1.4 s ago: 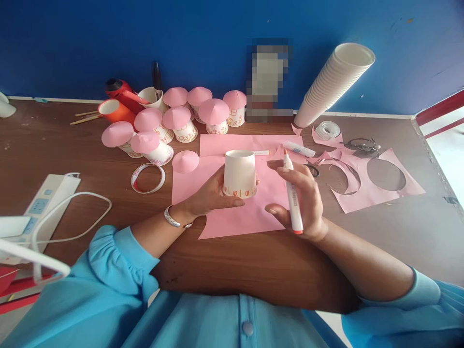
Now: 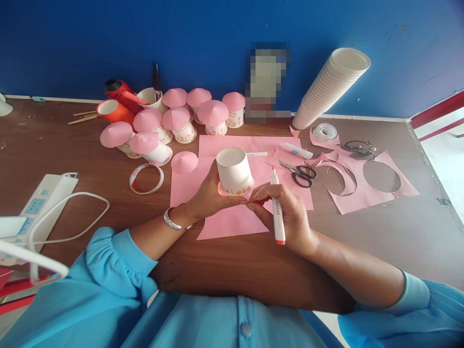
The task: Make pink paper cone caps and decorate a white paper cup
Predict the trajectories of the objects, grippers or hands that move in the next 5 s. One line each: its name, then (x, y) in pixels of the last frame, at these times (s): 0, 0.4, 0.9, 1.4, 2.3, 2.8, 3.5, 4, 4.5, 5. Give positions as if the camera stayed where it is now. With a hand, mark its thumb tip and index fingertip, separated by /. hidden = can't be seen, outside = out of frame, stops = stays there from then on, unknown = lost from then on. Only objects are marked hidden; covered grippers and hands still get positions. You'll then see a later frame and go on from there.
white paper cup with red markings: (234, 171) (237, 173) (232, 166) (236, 172) (241, 179) (235, 171) (234, 171) (237, 172) stops
white marker with red tip: (278, 208) (276, 208) (299, 193) (286, 188) (279, 190) (297, 211) (286, 228) (287, 229) (284, 229) (282, 228)
left hand: (251, 200)/(240, 166) (251, 204)/(240, 166) (241, 192)/(242, 165) (237, 194)/(249, 170) (250, 207)/(253, 176) (243, 198)/(247, 174) (245, 201)/(244, 164) (246, 202)/(247, 166) (249, 206)/(247, 175) (251, 206)/(248, 177)
right hand: (250, 203)/(256, 203) (249, 206)/(256, 203) (280, 192)/(273, 170) (251, 201)/(267, 166) (247, 205)/(259, 169) (279, 222)/(265, 179) (263, 214)/(261, 209) (262, 213)/(260, 213) (260, 213)/(258, 214) (258, 213)/(256, 214)

